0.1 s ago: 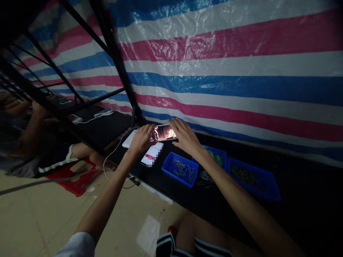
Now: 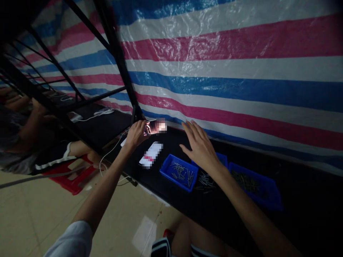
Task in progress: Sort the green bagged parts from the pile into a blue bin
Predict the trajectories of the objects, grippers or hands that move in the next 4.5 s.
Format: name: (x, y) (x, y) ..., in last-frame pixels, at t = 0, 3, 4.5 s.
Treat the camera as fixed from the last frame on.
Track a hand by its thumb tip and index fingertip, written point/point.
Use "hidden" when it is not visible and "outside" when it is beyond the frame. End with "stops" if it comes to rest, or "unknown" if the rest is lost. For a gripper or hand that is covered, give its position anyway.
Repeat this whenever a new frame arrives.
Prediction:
smartphone playing a video: (154, 127) (143, 119) (143, 120)
left hand: (148, 134)/(148, 122) (139, 125)/(138, 114) (197, 166)/(202, 166)
right hand: (183, 144)/(182, 124) (234, 174)/(235, 168) (251, 174)/(247, 169)

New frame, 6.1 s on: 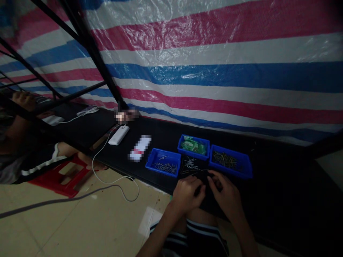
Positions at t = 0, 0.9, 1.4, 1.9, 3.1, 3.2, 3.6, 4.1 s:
left hand: (202, 187)/(202, 191) (202, 184)/(200, 192) (208, 178)/(207, 180) (197, 176)/(197, 167) (206, 178)/(209, 177) stops
right hand: (209, 178)/(208, 172) (212, 177)/(210, 172) (213, 177)/(210, 172) (211, 175)/(209, 167) (221, 175)/(219, 168) (219, 174)/(220, 163) (214, 174)/(214, 160) (211, 180)/(208, 174)

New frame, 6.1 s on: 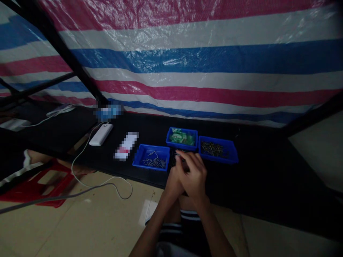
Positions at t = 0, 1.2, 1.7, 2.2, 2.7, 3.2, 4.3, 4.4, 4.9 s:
thin metal pin: hidden (194, 163) (195, 165) (196, 168) (194, 166) (193, 167) (194, 167) (194, 167) (215, 157)
right hand: (180, 157)/(176, 153) (195, 164)/(193, 163) (196, 167)/(196, 165) (199, 169)/(197, 170) (196, 168)/(195, 167) (195, 169)/(194, 167) (195, 169)/(194, 167) (196, 169)/(194, 168) (219, 162)/(218, 159)

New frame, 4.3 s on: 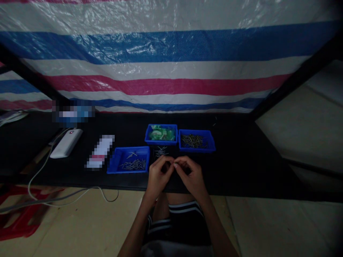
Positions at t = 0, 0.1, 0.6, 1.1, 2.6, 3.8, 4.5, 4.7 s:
thin metal pin: (174, 163) (174, 163) (193, 150) hidden hidden hidden hidden hidden
left hand: (173, 163)/(175, 163) (173, 164)/(175, 163) (176, 163)/(176, 161) (170, 163)/(164, 178) (174, 163)/(173, 159) (175, 164)/(176, 163) stops
right hand: (175, 164)/(174, 163) (176, 164)/(174, 163) (196, 154)/(196, 151) (177, 160)/(174, 156) (178, 163)/(176, 162) (177, 164)/(171, 161) (177, 163)/(172, 162) (177, 163)/(172, 159)

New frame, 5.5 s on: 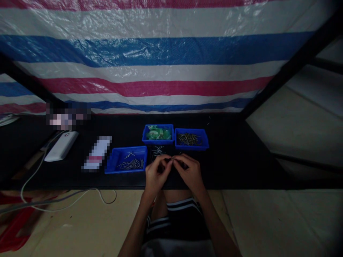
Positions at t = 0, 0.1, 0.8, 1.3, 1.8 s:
thin metal pin: (173, 159) (177, 153) hidden hidden hidden
left hand: (171, 162)/(170, 159) (170, 161)/(169, 158) (172, 162)/(173, 158) (173, 163)/(176, 163) (172, 164)/(175, 162)
right hand: (175, 160)/(171, 160) (177, 156)/(175, 157) (181, 161)/(180, 159) (176, 162)/(175, 161) (176, 163)/(175, 162)

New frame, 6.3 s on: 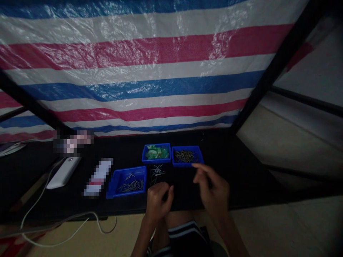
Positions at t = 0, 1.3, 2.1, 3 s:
left hand: (170, 186)/(170, 196) (171, 184)/(174, 183) (169, 181)/(175, 175) (170, 181)/(173, 175)

